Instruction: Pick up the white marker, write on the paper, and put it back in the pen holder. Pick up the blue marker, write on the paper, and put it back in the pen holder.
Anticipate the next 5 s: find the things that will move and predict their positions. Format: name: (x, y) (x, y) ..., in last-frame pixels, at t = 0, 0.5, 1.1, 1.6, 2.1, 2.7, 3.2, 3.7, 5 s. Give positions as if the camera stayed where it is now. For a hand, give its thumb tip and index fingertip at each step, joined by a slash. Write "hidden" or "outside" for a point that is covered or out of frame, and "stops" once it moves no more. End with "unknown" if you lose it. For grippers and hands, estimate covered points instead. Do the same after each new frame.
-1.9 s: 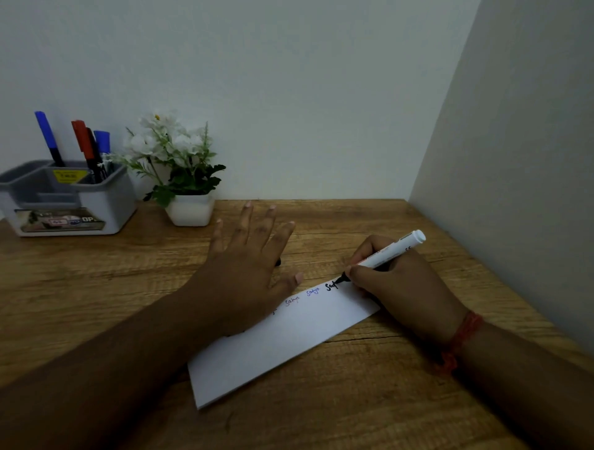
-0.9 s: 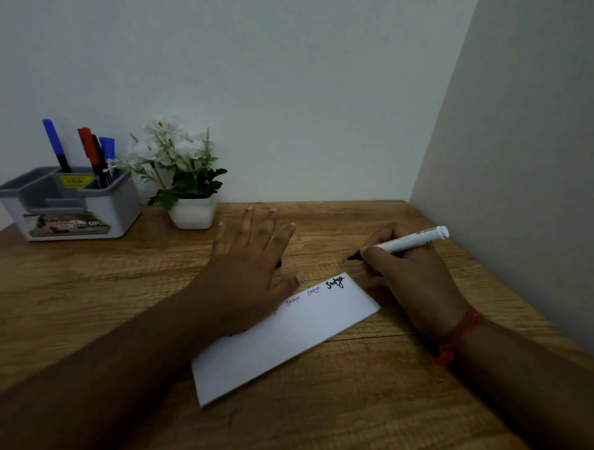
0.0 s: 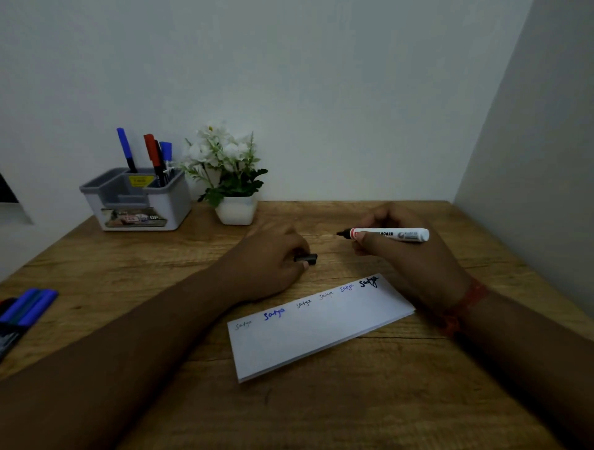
white whiteboard marker: (384, 235) (379, 239) (370, 242) (363, 231) (312, 199) (137, 141) (142, 155) (129, 166) (129, 166)
black marker cap: (306, 259) (314, 245) (319, 249) (315, 234) (288, 236) hidden hidden (119, 152) (119, 152)
blue marker with black barrel: (20, 327) (20, 327) (20, 327) (20, 327) (20, 327) (20, 327) (20, 327) (20, 327) (92, 314)
blue marker cap: (40, 306) (40, 306) (40, 306) (40, 306) (40, 306) (40, 306) (40, 306) (40, 306) (67, 291)
left hand: (310, 260)/(313, 250) (313, 252)/(319, 237) (319, 252)/(325, 242) (316, 238)/(325, 225) (261, 183)/(251, 125) (43, 192)/(13, 134) (33, 194)/(8, 141) (55, 221)/(37, 170) (53, 287)/(68, 280)
right hand: (360, 233)/(361, 230) (351, 243)/(354, 241) (349, 247)/(355, 245) (340, 236)/(346, 234) (296, 193)/(295, 199) (134, 134)/(145, 129) (131, 134)/(130, 125) (120, 112)/(104, 89) (127, 259)/(113, 236)

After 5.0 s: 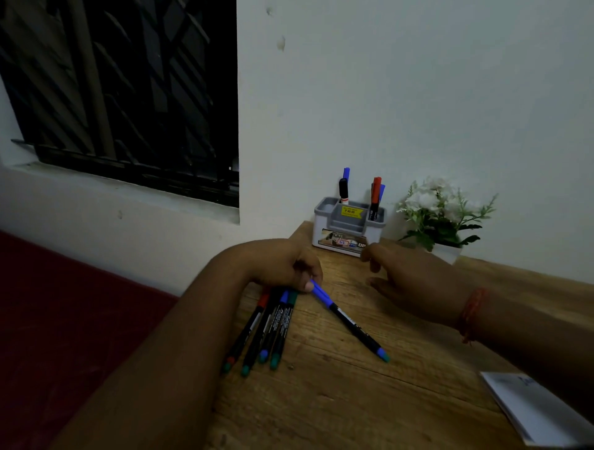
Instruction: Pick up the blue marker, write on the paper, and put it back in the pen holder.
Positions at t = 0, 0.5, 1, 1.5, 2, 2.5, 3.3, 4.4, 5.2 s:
blue marker with black barrel: (348, 321) (435, 301) outside outside outside outside outside outside outside
blue marker cap: (321, 294) (391, 278) outside (581, 322) (542, 323) (536, 333) stops
left hand: (313, 287)/(324, 286) (380, 270)/(387, 271) (560, 299)/(566, 318) (551, 298)/(558, 326) (535, 308)/(530, 314) (539, 308)/(519, 283) (569, 365)/(525, 301) (566, 365)/(534, 295) (566, 368)/(537, 296)

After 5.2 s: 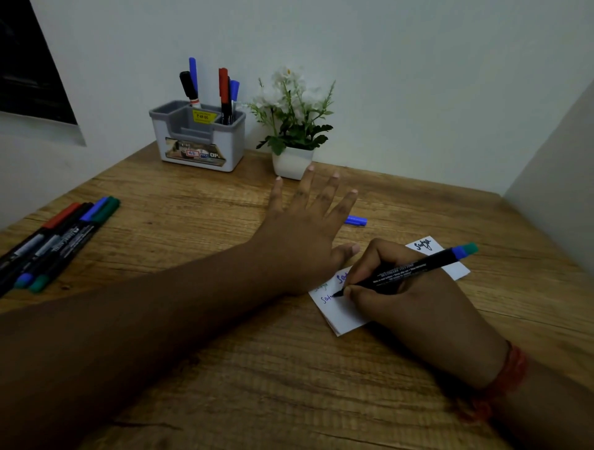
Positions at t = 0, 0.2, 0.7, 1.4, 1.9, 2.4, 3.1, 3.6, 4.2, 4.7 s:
blue marker with black barrel: (407, 271) (411, 272) (409, 269) (462, 206) (440, 214) (436, 220) (437, 222) (414, 224) (424, 184) (308, 155)
blue marker cap: (355, 221) (355, 221) (355, 221) (355, 221) (355, 221) (351, 217) (352, 215) (367, 219) (381, 201) (287, 195)
left hand: (358, 242)/(355, 184) (357, 241)/(354, 184) (358, 242)/(354, 186) (353, 227)/(351, 175) (350, 220)/(357, 193) (338, 209)/(346, 208) (341, 210)/(351, 206) (354, 214)/(363, 210) (364, 201)/(363, 181) (234, 160)/(213, 100)
right hand: (347, 292)/(352, 291) (350, 294)/(356, 294) (351, 290)/(356, 290) (414, 203)/(421, 196) (413, 205)/(413, 198) (410, 213)/(411, 212) (408, 214)/(408, 212) (393, 224)/(400, 218) (413, 181)/(403, 189) (287, 175)/(290, 157)

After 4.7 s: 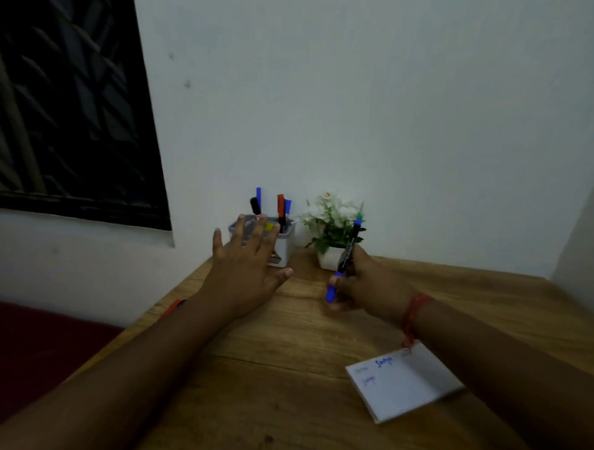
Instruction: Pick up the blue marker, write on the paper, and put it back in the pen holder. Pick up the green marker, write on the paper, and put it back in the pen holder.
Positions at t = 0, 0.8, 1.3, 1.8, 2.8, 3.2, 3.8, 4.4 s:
blue marker with black barrel: (347, 255) (270, 206) (263, 217) stops
blue marker cap: (332, 290) (281, 232) (259, 207) stops
green marker with black barrel: (181, 332) (181, 332) (181, 332) (181, 331) (268, 292) (390, 290) (458, 302) (473, 301)
green marker cap: (197, 306) (197, 306) (197, 306) (198, 304) (244, 282) (350, 280) (410, 301) (381, 302)
left hand: (291, 266)/(276, 223) (232, 255)/(217, 220) (220, 272)/(214, 234) (190, 303)/(211, 300) (238, 280)/(247, 276) (344, 277)/(353, 273) (403, 288)/(408, 311) (380, 300)/(376, 301)
right hand: (331, 276)/(333, 261) (275, 189)/(273, 191) (263, 187)/(254, 171) (241, 248)/(235, 227) (301, 304)/(296, 279) (381, 309)/(379, 285) (418, 298)/(424, 303) (434, 293)/(436, 295)

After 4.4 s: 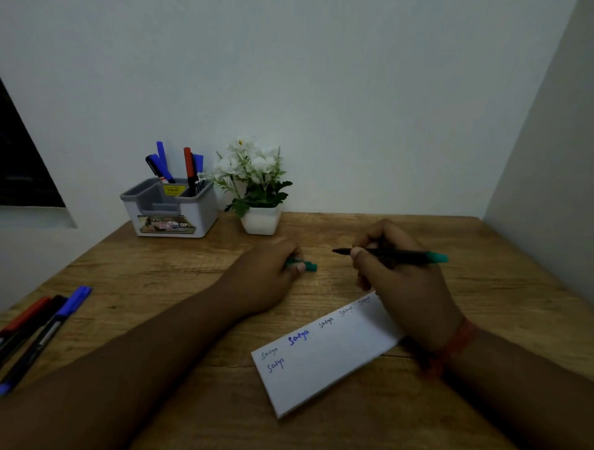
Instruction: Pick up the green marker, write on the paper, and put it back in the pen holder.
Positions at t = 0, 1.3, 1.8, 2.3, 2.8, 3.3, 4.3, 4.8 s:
green marker with black barrel: (392, 255) (356, 339) (365, 331) (367, 331) (364, 328) (367, 326) (383, 311) (437, 257)
left hand: (305, 263)/(301, 265) (329, 285)/(321, 236) (326, 277)/(317, 231) (327, 280)/(319, 233) (327, 283)/(319, 233) (328, 282)/(320, 234) (330, 285)/(323, 236) (326, 273)/(324, 224)
right hand: (354, 250)/(356, 252) (307, 354)/(297, 348) (314, 348)/(311, 347) (315, 355)/(313, 353) (316, 351)/(317, 350) (320, 349)/(322, 349) (332, 328)/(334, 330) (377, 258)/(379, 247)

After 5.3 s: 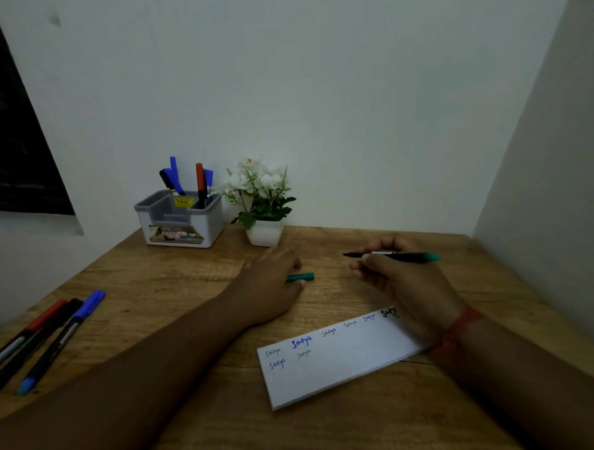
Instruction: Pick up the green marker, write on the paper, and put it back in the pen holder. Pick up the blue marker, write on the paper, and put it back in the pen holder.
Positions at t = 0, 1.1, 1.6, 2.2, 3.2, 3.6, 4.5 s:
green marker with black barrel: (394, 256) (381, 266) (376, 267) (360, 240) (176, 172) (176, 179) (127, 188)
green marker cap: (301, 277) (318, 268) (334, 270) (332, 266) hidden hidden (121, 175)
blue marker with black barrel: (63, 339) (63, 339) (63, 339) (63, 339) (63, 339) (63, 339) (78, 335)
left hand: (306, 281)/(303, 269) (312, 266)/(321, 260) (323, 267)/(330, 267) (309, 250)/(296, 210) (128, 228)/(98, 178) (124, 230)/(101, 185) (88, 299)/(111, 292)
right hand: (365, 261)/(365, 251) (360, 272)/(355, 264) (350, 270)/(355, 269) (349, 230)/(342, 234) (190, 156)/(187, 159) (183, 164)/(180, 164) (130, 224)/(120, 215)

